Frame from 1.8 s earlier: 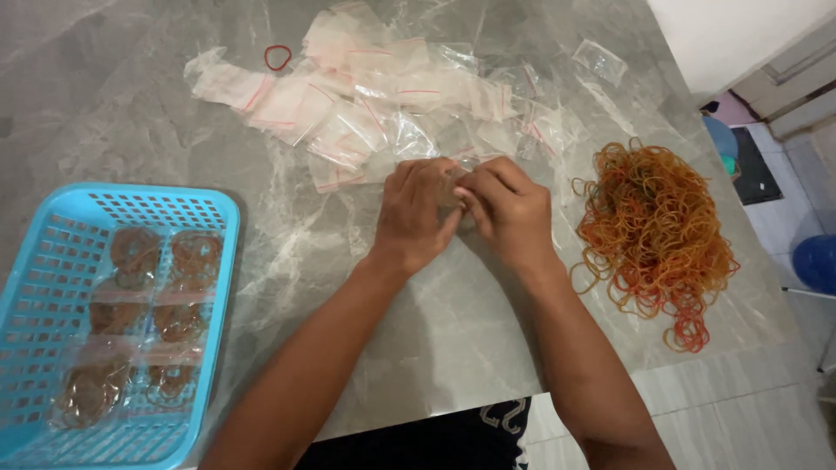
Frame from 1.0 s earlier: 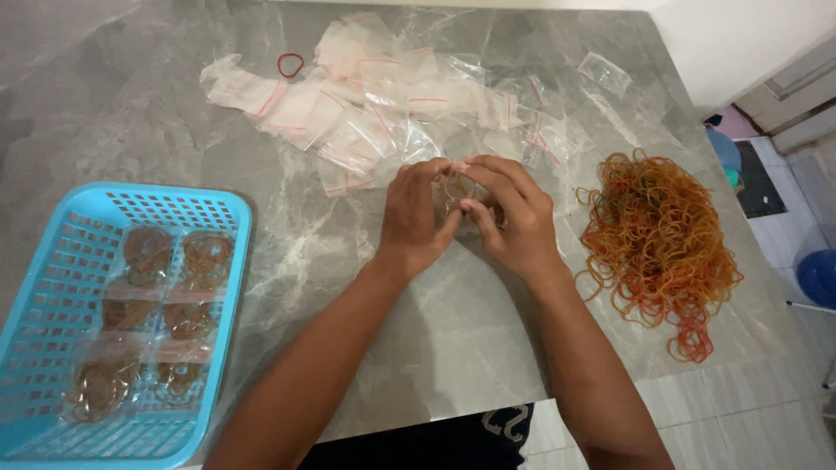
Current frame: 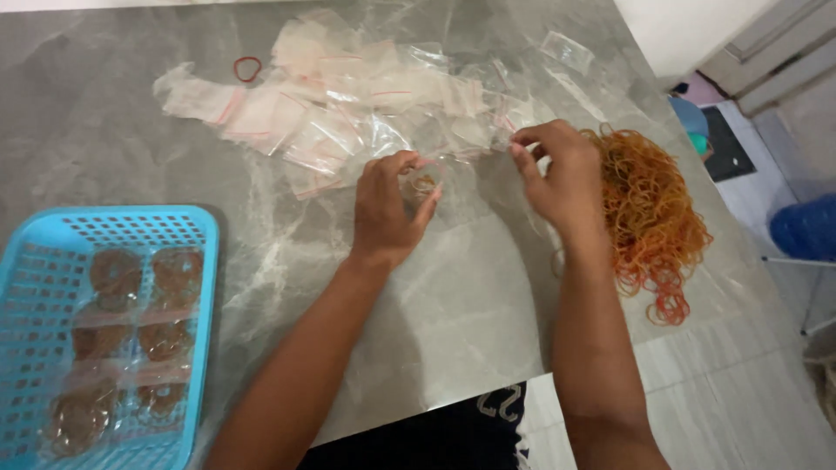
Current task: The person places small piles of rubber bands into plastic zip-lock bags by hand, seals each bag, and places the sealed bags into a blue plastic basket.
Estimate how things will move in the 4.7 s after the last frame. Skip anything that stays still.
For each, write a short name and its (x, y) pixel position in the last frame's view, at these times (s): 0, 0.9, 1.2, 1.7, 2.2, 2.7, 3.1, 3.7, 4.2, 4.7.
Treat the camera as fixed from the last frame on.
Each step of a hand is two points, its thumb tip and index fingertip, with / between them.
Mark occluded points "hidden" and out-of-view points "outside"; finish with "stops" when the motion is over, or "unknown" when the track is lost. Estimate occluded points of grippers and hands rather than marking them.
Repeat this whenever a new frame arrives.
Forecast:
small clear zip-lock bag with rubber bands: (422, 181) (426, 184) (426, 183) (408, 173) (410, 172) (429, 177) (437, 180) (419, 171) (430, 175) (436, 180)
red rubber band: hidden hidden (495, 167) (446, 171) (445, 184) (450, 157) (441, 169) (426, 161) (435, 165) hidden
green rubber band: hidden (577, 177) (496, 151) (445, 164) (445, 180) (447, 221) (447, 221) (446, 221) (456, 169) (437, 176)
tan rubber band: hidden hidden (498, 172) (446, 174) (445, 213) stops
tan rubber band: hidden hidden (497, 177) (446, 178) (439, 235) stops
left hand: (437, 191)/(415, 155) (442, 189)/(416, 154) (438, 191)/(415, 154) (426, 183)/(395, 146) (426, 182)/(398, 146) (439, 192)/(421, 156) (446, 196)/(435, 157) (432, 188)/(407, 150) (438, 195)/(420, 158) (439, 196)/(425, 160)
right hand: (511, 150)/(514, 144) (578, 172)/(588, 168) (501, 155)/(507, 145) (455, 162)/(455, 156) (454, 172)/(453, 170) (472, 152)/(471, 163) (446, 166)/(446, 160) (454, 209)/(461, 200) (477, 155)/(480, 154) (459, 166)/(458, 161)

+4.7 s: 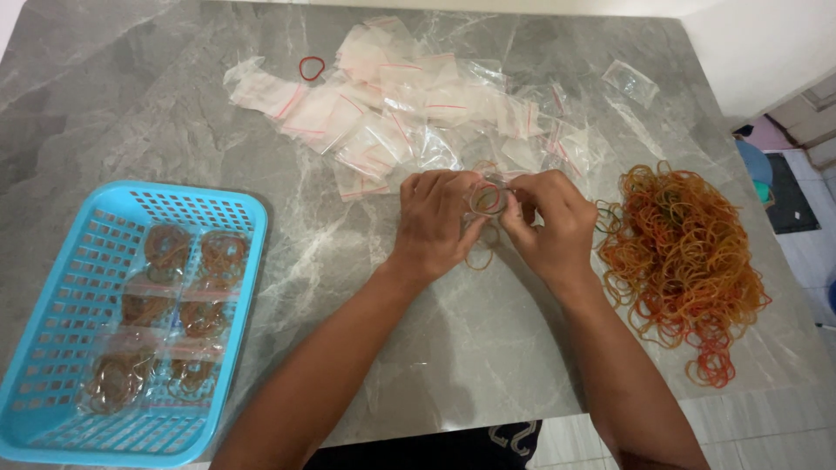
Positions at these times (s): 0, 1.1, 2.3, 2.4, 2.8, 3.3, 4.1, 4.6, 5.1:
small clear zip-lock bag with rubber bands: (485, 201) (483, 202) (459, 188) (460, 188) (479, 193) (478, 202) (452, 184) (458, 185) (461, 189)
tan rubber band: (487, 235) (487, 235) (483, 235) (490, 221) (496, 182) hidden hidden hidden hidden
tan rubber band: (478, 256) (478, 256) (478, 256) (478, 256) (478, 256) (478, 256) (478, 256) (478, 260) (505, 191)
left hand: (484, 216)/(477, 180) (488, 220)/(484, 179) (474, 202)/(454, 163) (475, 204)/(456, 165) (482, 212)/(474, 175) (490, 217)/(481, 178) (468, 197)/(447, 158) (472, 202)/(453, 162) (475, 206)/(458, 166)
right hand: (511, 191)/(511, 186) (490, 196)/(489, 194) (487, 235)/(491, 223) (495, 215)/(502, 208) (514, 183)/(514, 180) (472, 217)/(474, 206) (474, 248)/(480, 237) (476, 253)/(481, 243) (505, 194)/(507, 193)

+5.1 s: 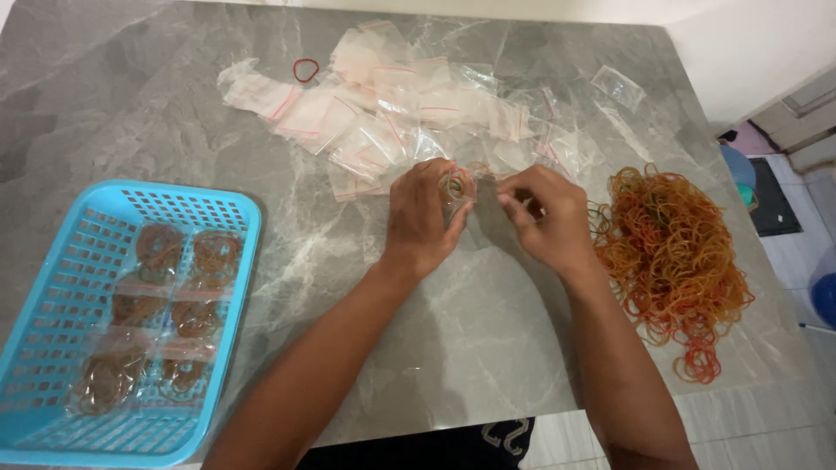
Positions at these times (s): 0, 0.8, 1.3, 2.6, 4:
small clear zip-lock bag with rubber bands: (455, 189) (474, 196) (474, 199) (465, 200) (458, 202)
tan rubber band: (498, 191) (495, 179) (481, 190) hidden hidden
left hand: (468, 206)/(451, 166) (476, 214)/(471, 177) (477, 216)/(474, 178) (470, 214)/(464, 176) (464, 209)/(453, 171)
right hand: (498, 194)/(499, 193) (513, 185)/(515, 183) (491, 190)/(493, 190) (478, 203)/(469, 195) (463, 212)/(464, 196)

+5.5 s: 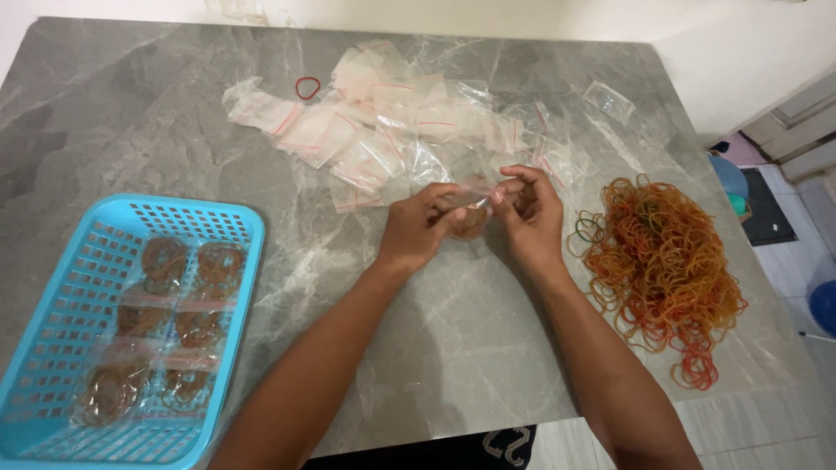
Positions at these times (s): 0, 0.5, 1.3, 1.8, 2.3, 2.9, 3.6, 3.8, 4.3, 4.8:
small clear zip-lock bag with rubber bands: (470, 214) (470, 215) (467, 213) (465, 219) (465, 220) (468, 221) (465, 227) (465, 229) (466, 236) (466, 221)
left hand: (463, 213)/(461, 190) (453, 204)/(458, 197) (453, 197)/(454, 193) (451, 197)/(448, 196) (454, 198)/(449, 197) (455, 201)/(452, 200) (459, 206)/(457, 203) (460, 208)/(456, 203) (464, 211)/(461, 205) (455, 199)/(449, 196)
right hand: (495, 195)/(505, 170) (496, 193)/(511, 166) (493, 198)/(512, 166) (492, 201)/(506, 174) (489, 203)/(506, 175) (488, 204)/(503, 178) (478, 208)/(490, 181) (476, 211)/(484, 182) (470, 216)/(474, 188) (484, 200)/(497, 176)

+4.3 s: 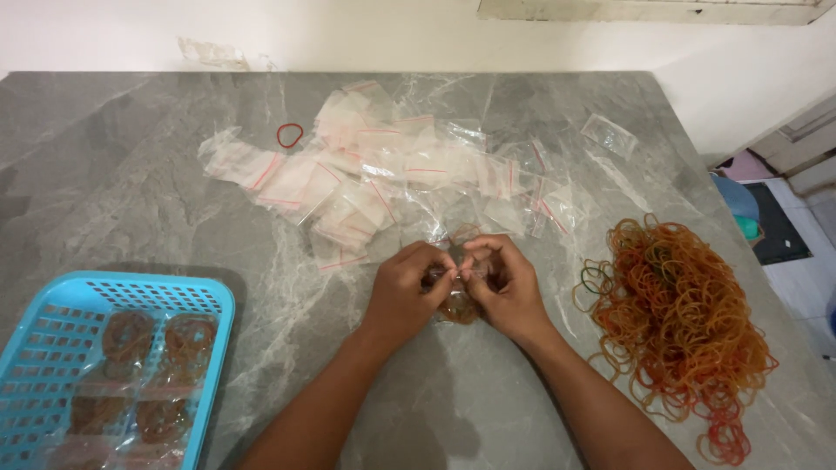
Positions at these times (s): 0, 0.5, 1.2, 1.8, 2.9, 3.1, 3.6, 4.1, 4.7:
small clear zip-lock bag with rubber bands: (458, 299) (458, 282) (460, 281) (467, 274) (464, 275) (466, 273) (455, 251) stops
left hand: (455, 272)/(451, 267) (445, 259)/(438, 256) (443, 261)/(435, 261) (454, 266)/(448, 266) (452, 270)/(447, 268) (451, 269)/(447, 269) (419, 243)/(416, 248) (426, 246)/(423, 243) (425, 245)/(424, 247)
right hand: (463, 274)/(466, 245) (478, 256)/(490, 230) (480, 257)/(494, 226) (453, 277)/(446, 269) (465, 263)/(456, 276) (464, 263)/(452, 270) (472, 263)/(472, 243) (473, 264)/(481, 228) (484, 251)/(485, 237)

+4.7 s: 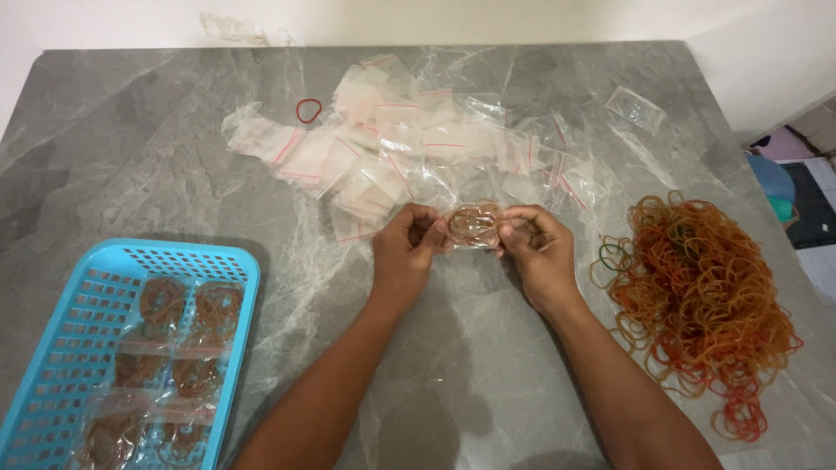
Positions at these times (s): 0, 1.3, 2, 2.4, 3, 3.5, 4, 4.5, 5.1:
small clear zip-lock bag with rubber bands: (473, 226) (475, 231) (470, 239) (469, 241) (475, 230) (481, 229) (482, 234) (481, 250) (473, 254)
left hand: (442, 220)/(441, 221) (457, 231)/(443, 215) (471, 253)/(462, 222) (465, 247)/(458, 222) (444, 226)/(444, 217) (449, 230)/(445, 221) (454, 234)/(450, 221) (470, 247)/(467, 229) (463, 238)/(460, 225)
right hand: (501, 226)/(503, 213) (505, 225)/(505, 218) (480, 246)/(479, 234) (483, 243)/(486, 230) (501, 229)/(508, 220) (513, 221)/(525, 202) (501, 232)/(527, 189) (495, 239)/(529, 187) (480, 241)/(483, 228)

